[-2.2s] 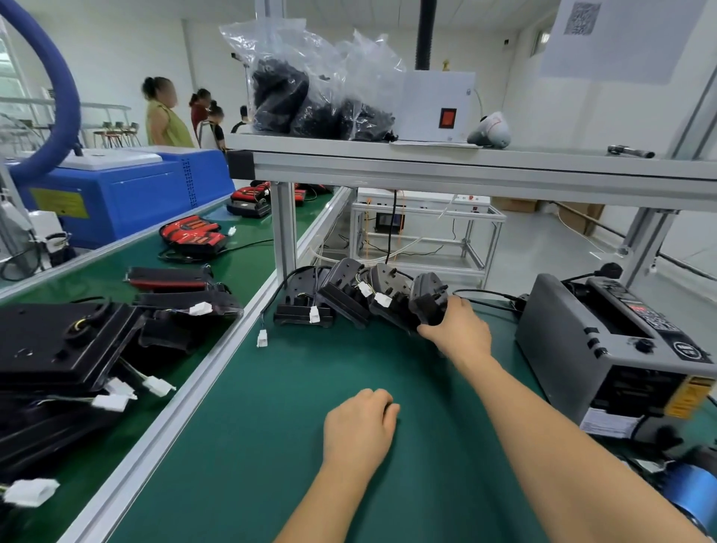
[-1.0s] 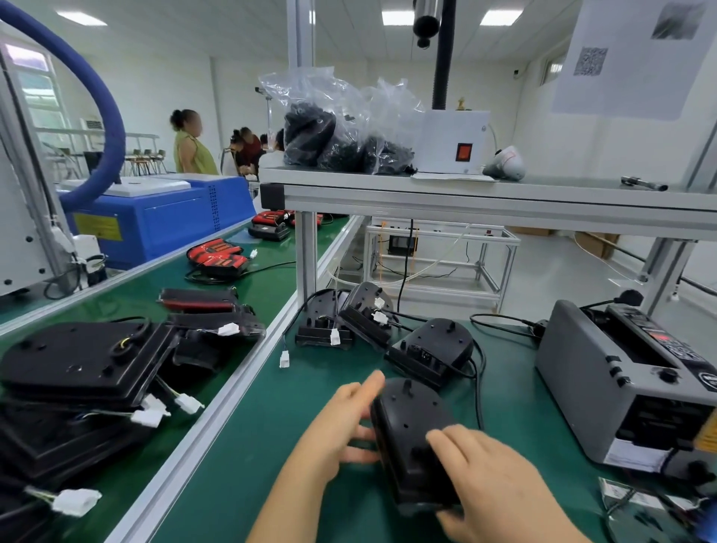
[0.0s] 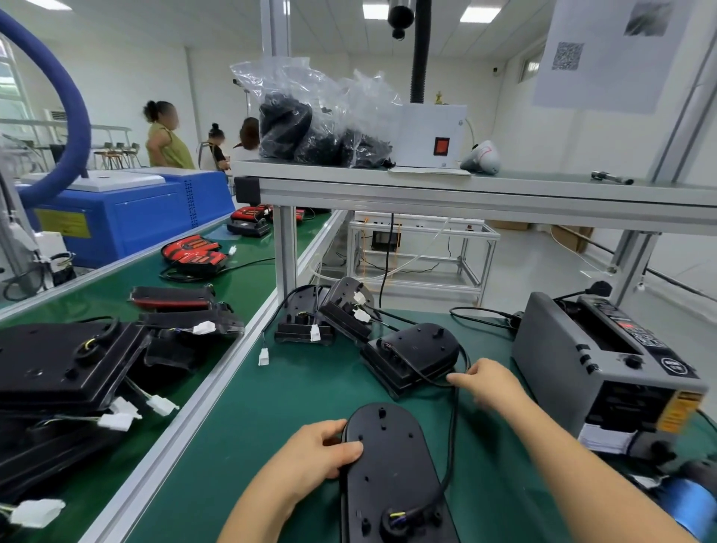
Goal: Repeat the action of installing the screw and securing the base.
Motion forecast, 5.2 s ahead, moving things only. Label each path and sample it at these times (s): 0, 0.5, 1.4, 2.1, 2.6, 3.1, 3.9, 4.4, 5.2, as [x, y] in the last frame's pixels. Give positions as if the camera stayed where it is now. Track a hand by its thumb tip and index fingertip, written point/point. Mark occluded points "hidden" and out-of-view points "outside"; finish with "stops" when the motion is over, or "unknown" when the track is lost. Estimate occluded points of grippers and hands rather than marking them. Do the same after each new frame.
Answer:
black plastic base with cable: [394, 476] [397, 471] [390, 512] [413, 538] [421, 538] [414, 530] [409, 529] stops
small black cable clamp: hidden hidden hidden hidden hidden hidden hidden [527, 471] [436, 484]
left hand: [362, 442]/[358, 418] [363, 446]/[370, 431] [360, 459]/[369, 446] [370, 466]/[388, 452] [372, 467]/[376, 453] [368, 467]/[366, 446] [366, 469]/[359, 444] [358, 460]/[362, 441] [434, 498]/[435, 500]
right hand: [450, 376]/[476, 385] [479, 357]/[476, 358] [492, 423]/[483, 395] [467, 496]/[464, 451] [672, 469]/[643, 466] [633, 485]/[650, 478] [617, 468]/[610, 473] [527, 467]/[530, 470] [437, 486]/[438, 488]

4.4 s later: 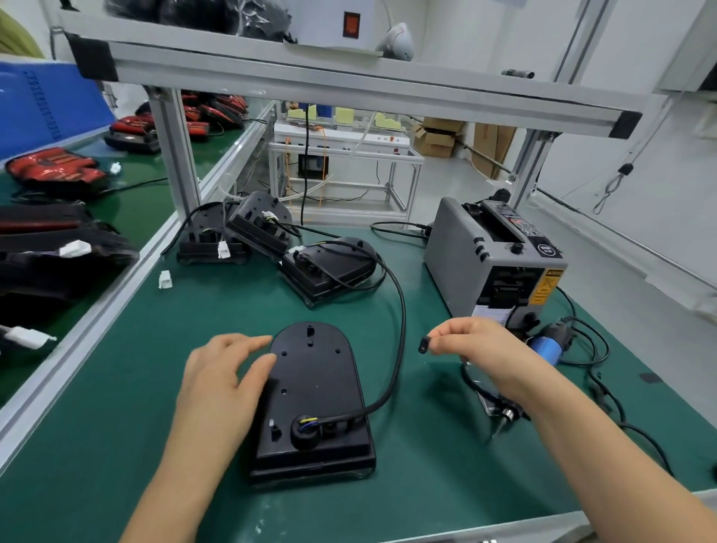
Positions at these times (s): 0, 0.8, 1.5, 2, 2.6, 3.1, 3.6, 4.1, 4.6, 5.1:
small black cable clamp: [425, 345] [339, 361] [350, 400] [341, 422] [331, 417] [333, 412] hidden hidden hidden hidden
left hand: [270, 358]/[274, 341] [339, 374]/[337, 373] [304, 387]/[313, 386] [326, 429]/[324, 430] [326, 432]/[324, 433] [327, 434]/[346, 398] [336, 427]/[337, 417] [326, 428]/[329, 422] [328, 425]/[330, 423] [328, 422]/[327, 422]
right hand: [426, 342]/[426, 343] [342, 364]/[340, 364] [345, 409]/[350, 416] [342, 431]/[352, 437] [326, 428]/[342, 414] [322, 429]/[340, 419] [334, 424]/[340, 434] [495, 354]/[488, 356] [500, 358]/[499, 362] [328, 415]/[336, 409]

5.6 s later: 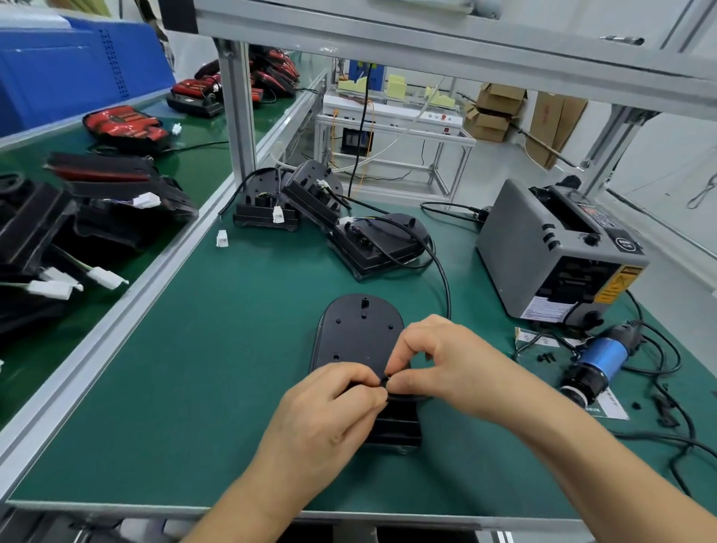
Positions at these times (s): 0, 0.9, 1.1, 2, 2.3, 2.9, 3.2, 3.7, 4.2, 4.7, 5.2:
small black screw: [384, 380] [383, 381] [380, 385] [381, 395] [377, 394] hidden hidden hidden hidden [386, 400] [385, 398]
left hand: [379, 392]/[377, 391] [379, 393]/[379, 392] [377, 394]/[379, 393] [369, 404]/[366, 395] [367, 406]/[364, 397] [373, 410]/[365, 405] [373, 410]/[365, 405] [374, 412]/[366, 405] [392, 411]/[386, 407] [380, 413]/[383, 408] [388, 417]/[390, 406]
right hand: [381, 385]/[392, 379] [380, 393]/[379, 374] [375, 391]/[376, 382] [383, 403]/[379, 395] [377, 400]/[376, 395] [383, 400]/[383, 399] [383, 402]/[384, 399] [376, 399]/[382, 391] [382, 399]/[391, 388] [380, 393]/[391, 389] [571, 309]/[580, 321]

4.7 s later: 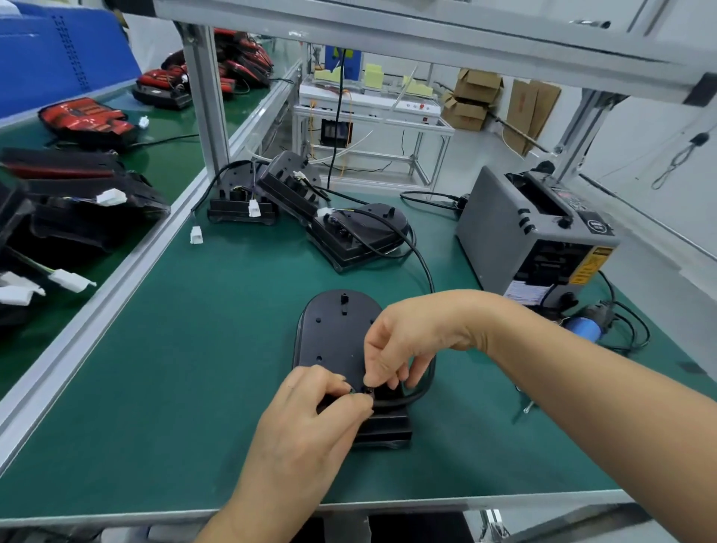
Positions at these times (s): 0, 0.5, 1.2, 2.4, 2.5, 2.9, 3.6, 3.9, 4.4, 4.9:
blue electric screwdriver: [580, 333] [580, 333] [588, 351] [467, 230] [456, 230] [448, 237] [429, 235] [414, 238] [428, 237] [629, 266]
right hand: [362, 383]/[374, 379] [546, 291]/[555, 302] [576, 324]/[584, 347] [469, 178]/[455, 174] [454, 177]/[443, 176] [447, 183]/[434, 184] [418, 184]/[406, 184] [396, 193]/[399, 196] [415, 187]/[408, 183] [641, 212]/[639, 235]

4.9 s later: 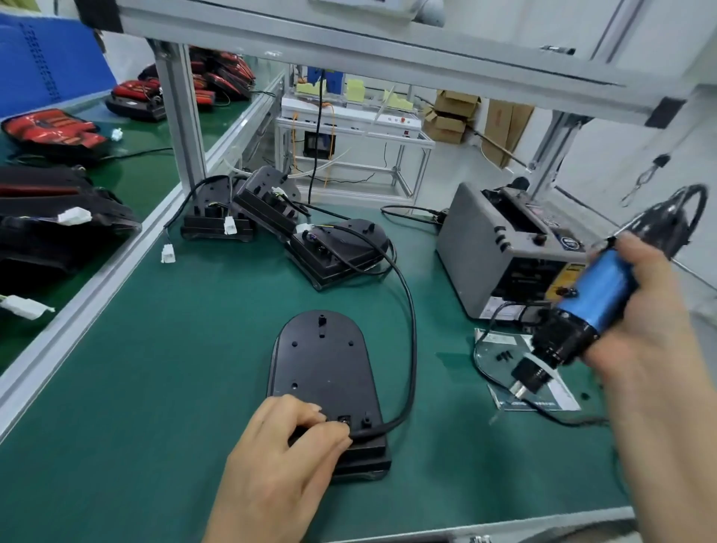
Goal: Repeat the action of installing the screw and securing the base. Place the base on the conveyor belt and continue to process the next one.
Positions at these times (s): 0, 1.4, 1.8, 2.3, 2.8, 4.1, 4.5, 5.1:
blue electric screwdriver: [599, 291] [550, 367] stops
small piece of black tape: hidden hidden hidden hidden hidden hidden [466, 297] [346, 352]
left hand: [345, 436]/[344, 431] [351, 438]/[352, 430] [348, 438]/[352, 433] [352, 438]/[352, 433] [350, 437]/[350, 430] [349, 436]/[350, 430] [347, 432]/[350, 423] [337, 349]/[338, 357]
right hand: [610, 235]/[609, 257] [554, 339]/[580, 357] [569, 299]/[559, 299] [533, 275]/[533, 282] [531, 276]/[538, 280] [535, 276]/[542, 284] [471, 296]/[470, 300] [354, 353]/[351, 354]

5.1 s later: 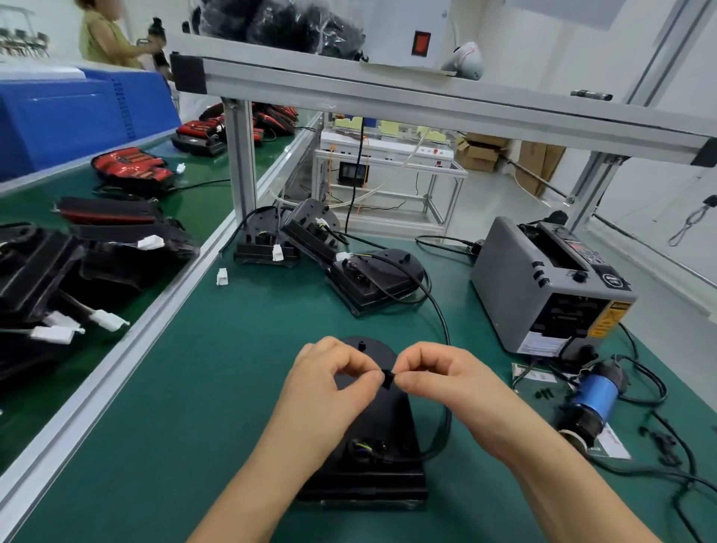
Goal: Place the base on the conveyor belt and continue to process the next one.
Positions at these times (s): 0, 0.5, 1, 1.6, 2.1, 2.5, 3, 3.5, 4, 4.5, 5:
small piece of black tape: [388, 378] [366, 392] [339, 400] [334, 407] [334, 407] [333, 407] [334, 407] hidden hidden hidden hidden
left hand: [378, 375]/[380, 383] [357, 390]/[357, 403] [314, 392]/[336, 366] [316, 406]/[325, 364] [317, 405]/[324, 362] [315, 406]/[334, 383] [303, 429]/[331, 424] [285, 435]/[331, 403] [277, 439]/[331, 401] [280, 452]/[335, 404] [290, 453]/[340, 404]
right hand: [396, 380]/[393, 381] [364, 386]/[373, 393] [342, 393]/[346, 399] [337, 400]/[338, 408] [336, 397]/[335, 407] [335, 395]/[336, 404] [334, 393]/[341, 399] [409, 390]/[396, 366] [414, 395]/[399, 377] [410, 400]/[398, 378] [440, 360]/[440, 360]

